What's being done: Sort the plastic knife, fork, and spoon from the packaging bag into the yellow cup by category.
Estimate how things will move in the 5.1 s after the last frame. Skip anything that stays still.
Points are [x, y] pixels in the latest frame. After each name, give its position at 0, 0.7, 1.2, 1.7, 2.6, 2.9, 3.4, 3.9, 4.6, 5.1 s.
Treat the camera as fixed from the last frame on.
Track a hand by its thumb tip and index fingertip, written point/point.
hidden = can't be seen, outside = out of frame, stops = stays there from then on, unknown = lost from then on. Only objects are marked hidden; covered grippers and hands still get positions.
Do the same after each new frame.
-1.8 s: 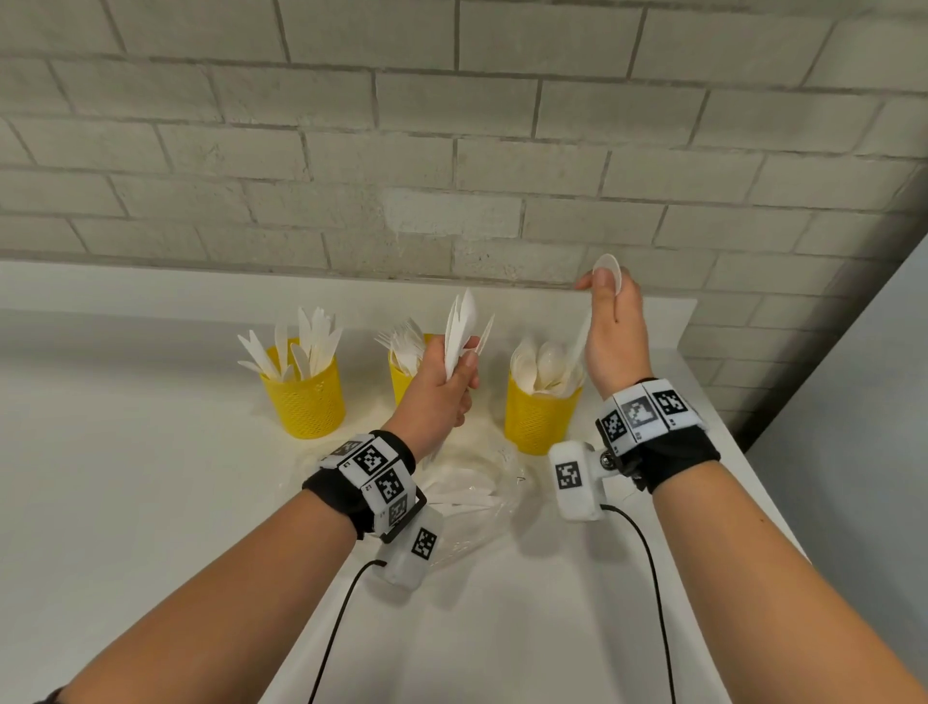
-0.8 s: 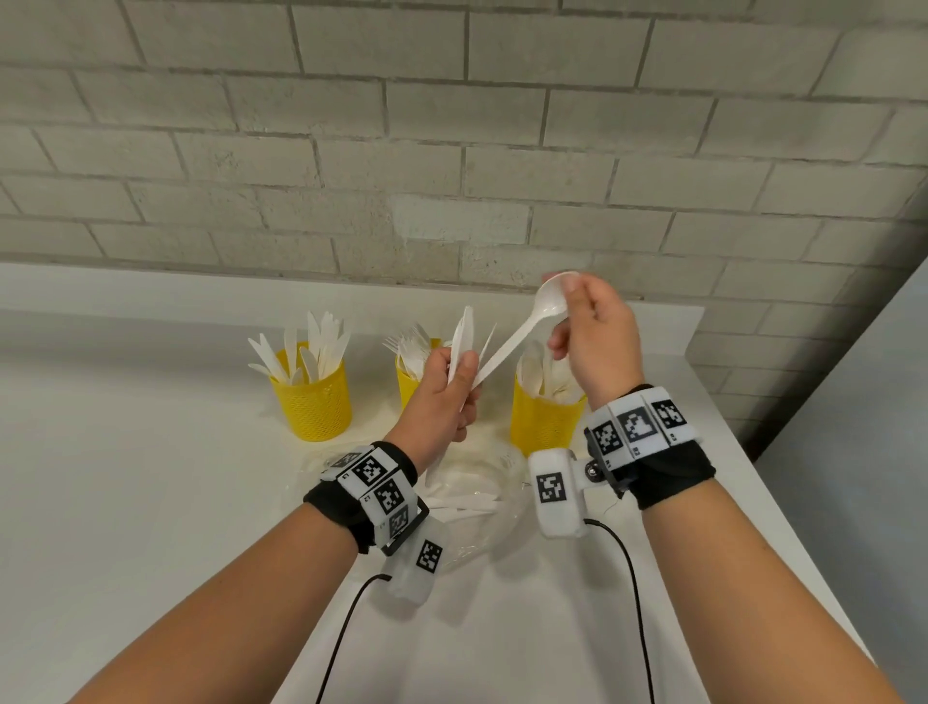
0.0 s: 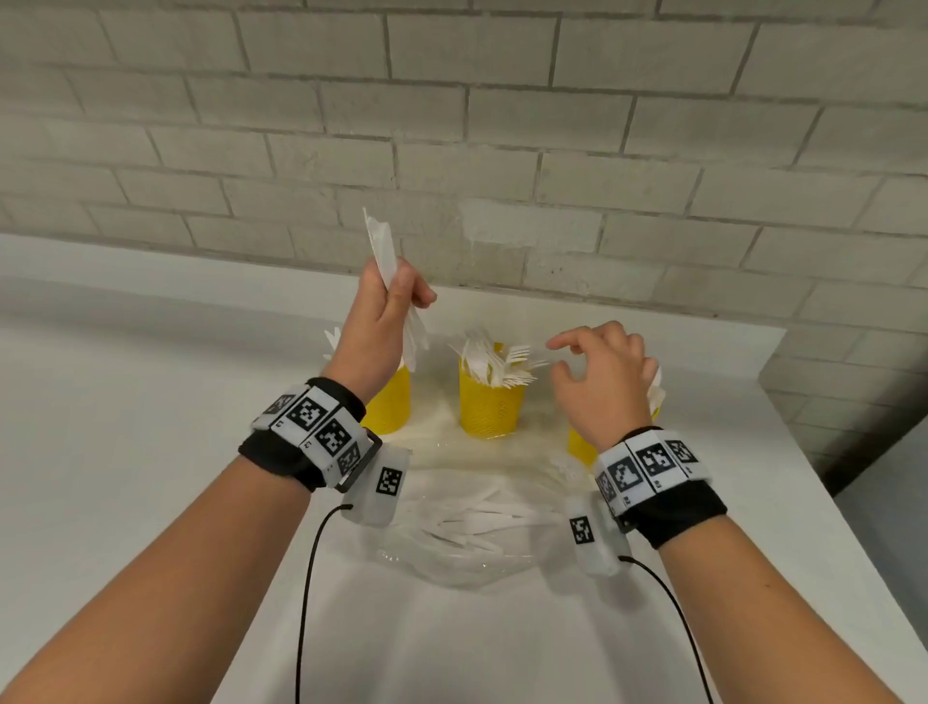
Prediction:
clear plastic packaging bag: [476, 520] [476, 520] [476, 520] [476, 520] [476, 520] [476, 520] [476, 520] [476, 520] [446, 539] [443, 533]
bunch of white plastic cutlery, mostly knives: [392, 279] [394, 318] [389, 313] [389, 352] hidden hidden hidden hidden hidden hidden
bunch of mixed white plastic cutlery: [476, 523] [476, 523] [476, 523] [476, 523] [476, 523] [476, 523] [476, 523] [476, 523] [476, 523] [413, 538]
left hand: [404, 266]/[420, 287] [400, 330]/[375, 328] [392, 329]/[375, 316] [408, 368]/[401, 364] [426, 365]/[419, 344] [425, 336]/[413, 324] [377, 348]/[350, 355] [398, 485]/[381, 455] [391, 524]/[393, 443] [394, 530]/[386, 445]
right hand: [560, 363]/[546, 346] [477, 451]/[461, 453] [476, 455]/[458, 458] [456, 528]/[448, 481] [463, 543]/[462, 491] [468, 515]/[463, 504] [503, 513]/[495, 503] [482, 554]/[471, 481] [503, 518]/[485, 491] [459, 492]/[454, 484]

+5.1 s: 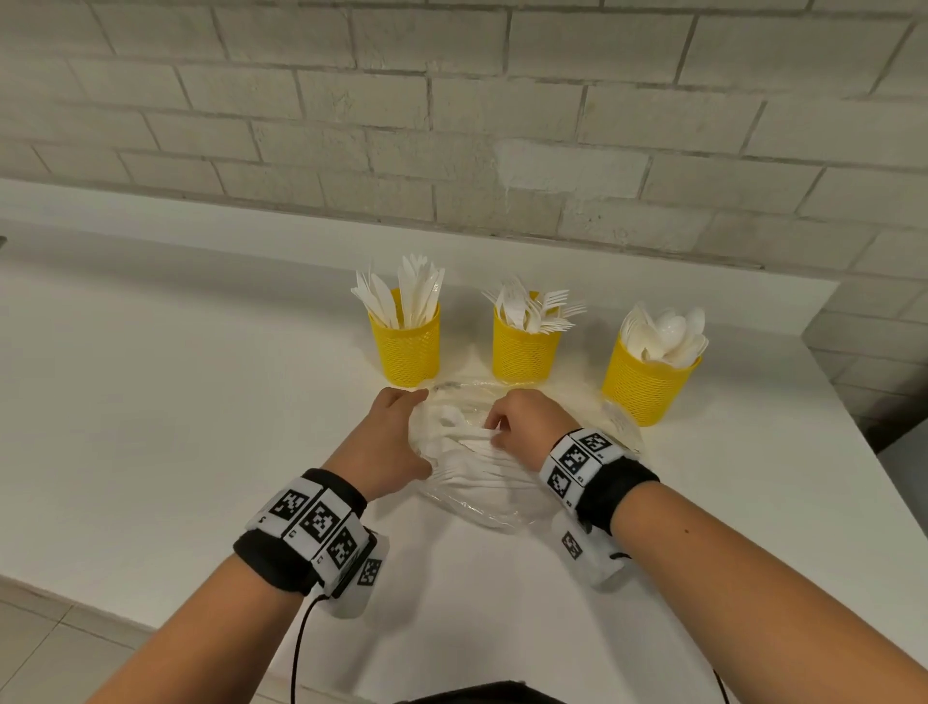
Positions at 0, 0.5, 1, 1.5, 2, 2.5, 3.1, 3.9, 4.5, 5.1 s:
clear plastic packaging bag: [493, 457] [490, 453] [480, 444] [494, 449] stops
bunch of mixed white plastic cutlery: [473, 450] [470, 447] [492, 394] [501, 320] [496, 330] [488, 382] [467, 343] [477, 332] [482, 337] [469, 303]
few white plastic forks: hidden hidden hidden hidden hidden hidden [572, 284] [514, 331] [542, 278] [557, 296]
left hand: [432, 467]/[422, 388] [429, 465]/[421, 384] [413, 441]/[397, 374] [518, 390]/[518, 370] [491, 382]/[501, 369] [509, 417]/[506, 393] [497, 352]/[494, 368] [495, 357]/[470, 336] [500, 353]/[483, 338] [487, 314]/[474, 308]
right hand: [494, 435]/[488, 428] [488, 491]/[487, 440] [506, 420]/[514, 411] [484, 333]/[463, 358] [463, 350]/[468, 362] [492, 333]/[470, 331] [616, 250]/[593, 232] [469, 326]/[487, 341] [546, 265]/[552, 281] [540, 296]/[549, 297]

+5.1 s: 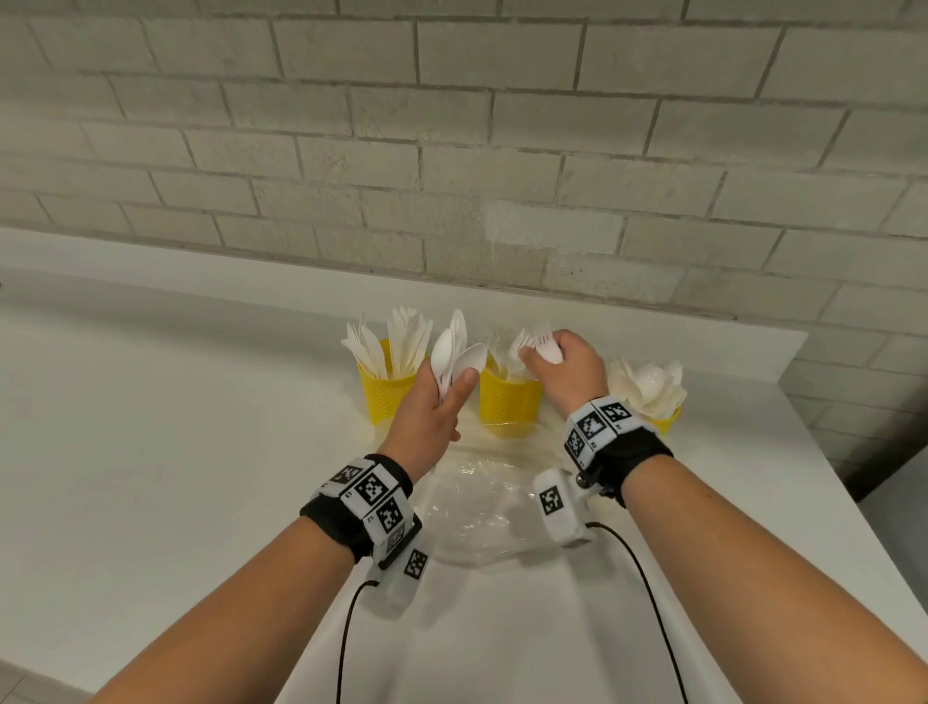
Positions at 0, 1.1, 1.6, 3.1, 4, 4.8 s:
bunch of mixed white plastic cutlery: [452, 363] [451, 361] [447, 364] [449, 379] [402, 325] hidden
few white plastic forks: [539, 350] [503, 360] hidden hidden hidden hidden
few white plastic spoons: hidden hidden [521, 327] [492, 346] [576, 335] [692, 326]
left hand: [472, 368]/[460, 361] [471, 376]/[461, 353] [488, 382]/[465, 377] [481, 405]/[455, 427] [417, 312]/[415, 314] [443, 418]/[445, 409]
right hand: [524, 349]/[533, 350] [529, 337]/[511, 320] [539, 296]/[547, 297] [466, 352]/[487, 376] [551, 320]/[551, 325] [639, 322]/[666, 343]

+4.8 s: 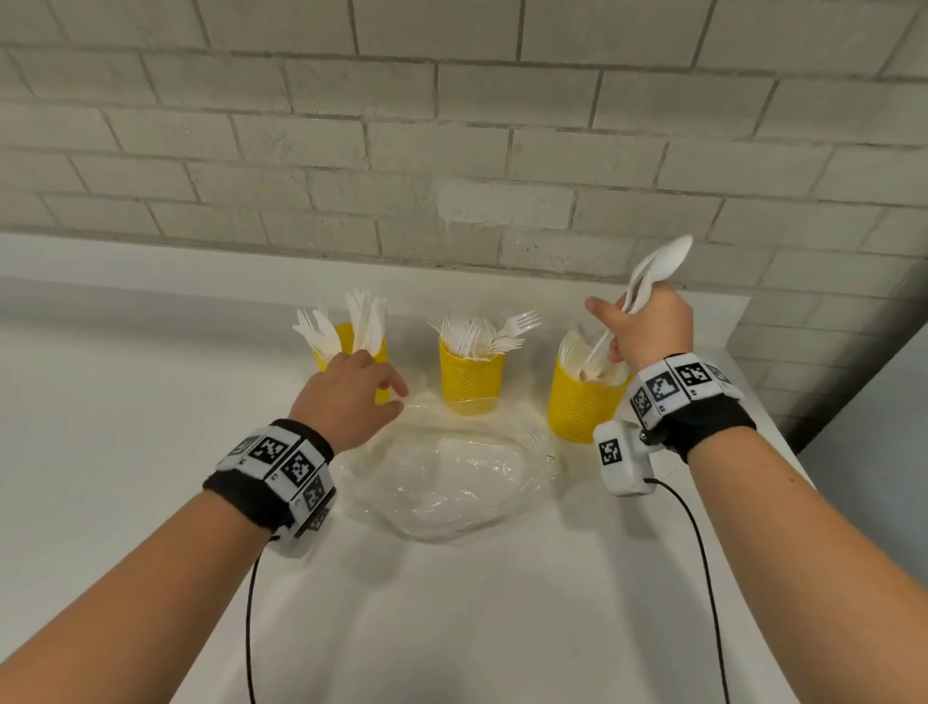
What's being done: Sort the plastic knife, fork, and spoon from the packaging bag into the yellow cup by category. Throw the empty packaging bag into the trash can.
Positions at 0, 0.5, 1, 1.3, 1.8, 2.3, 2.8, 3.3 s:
clear plastic packaging bag: [450, 472] [473, 465] [475, 467] [479, 465] [467, 494] [454, 478] [421, 511] [326, 504]
few white plastic spoons: [638, 293] [601, 330] [586, 351] [578, 363] [599, 355] stops
left hand: [402, 399]/[404, 389] [385, 438]/[403, 408] [375, 437]/[409, 420] [379, 433]/[399, 397] [384, 443]/[368, 434] [378, 415]/[402, 398] [284, 462]/[347, 449] [436, 580]/[451, 479]
right hand: [589, 292]/[616, 311] [578, 320]/[601, 311] [567, 325]/[562, 308] [588, 342]/[577, 340] [562, 471]/[577, 473] [566, 459]/[547, 441] [595, 512]/[554, 488] [423, 419]/[371, 393]

